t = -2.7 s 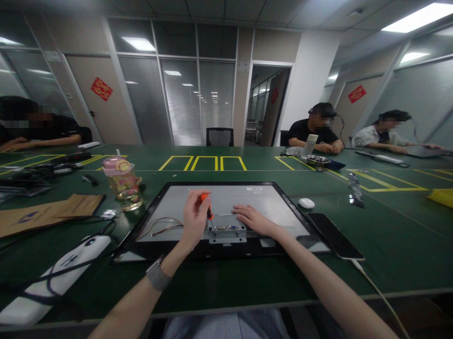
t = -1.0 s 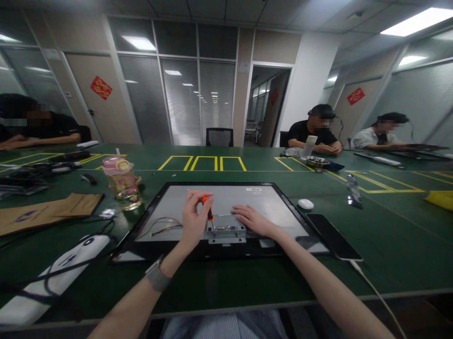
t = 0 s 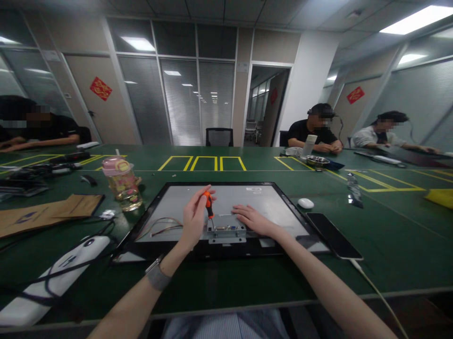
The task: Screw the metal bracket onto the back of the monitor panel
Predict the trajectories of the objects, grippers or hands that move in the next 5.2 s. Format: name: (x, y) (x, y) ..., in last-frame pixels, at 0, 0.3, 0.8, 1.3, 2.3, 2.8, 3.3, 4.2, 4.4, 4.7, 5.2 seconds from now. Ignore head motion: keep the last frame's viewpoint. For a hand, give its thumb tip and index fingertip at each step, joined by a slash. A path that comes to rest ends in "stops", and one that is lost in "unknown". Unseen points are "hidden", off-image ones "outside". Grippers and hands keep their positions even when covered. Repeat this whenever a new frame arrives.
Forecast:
left hand: (205, 196)/(210, 188) (207, 198)/(211, 193) (208, 198)/(211, 193) (208, 198)/(211, 193) (213, 201)/(211, 197) (208, 199)/(212, 196) (209, 200)/(211, 199) (203, 197)/(210, 192) (210, 199)/(213, 193) (211, 199)/(213, 191) (212, 201)/(212, 194)

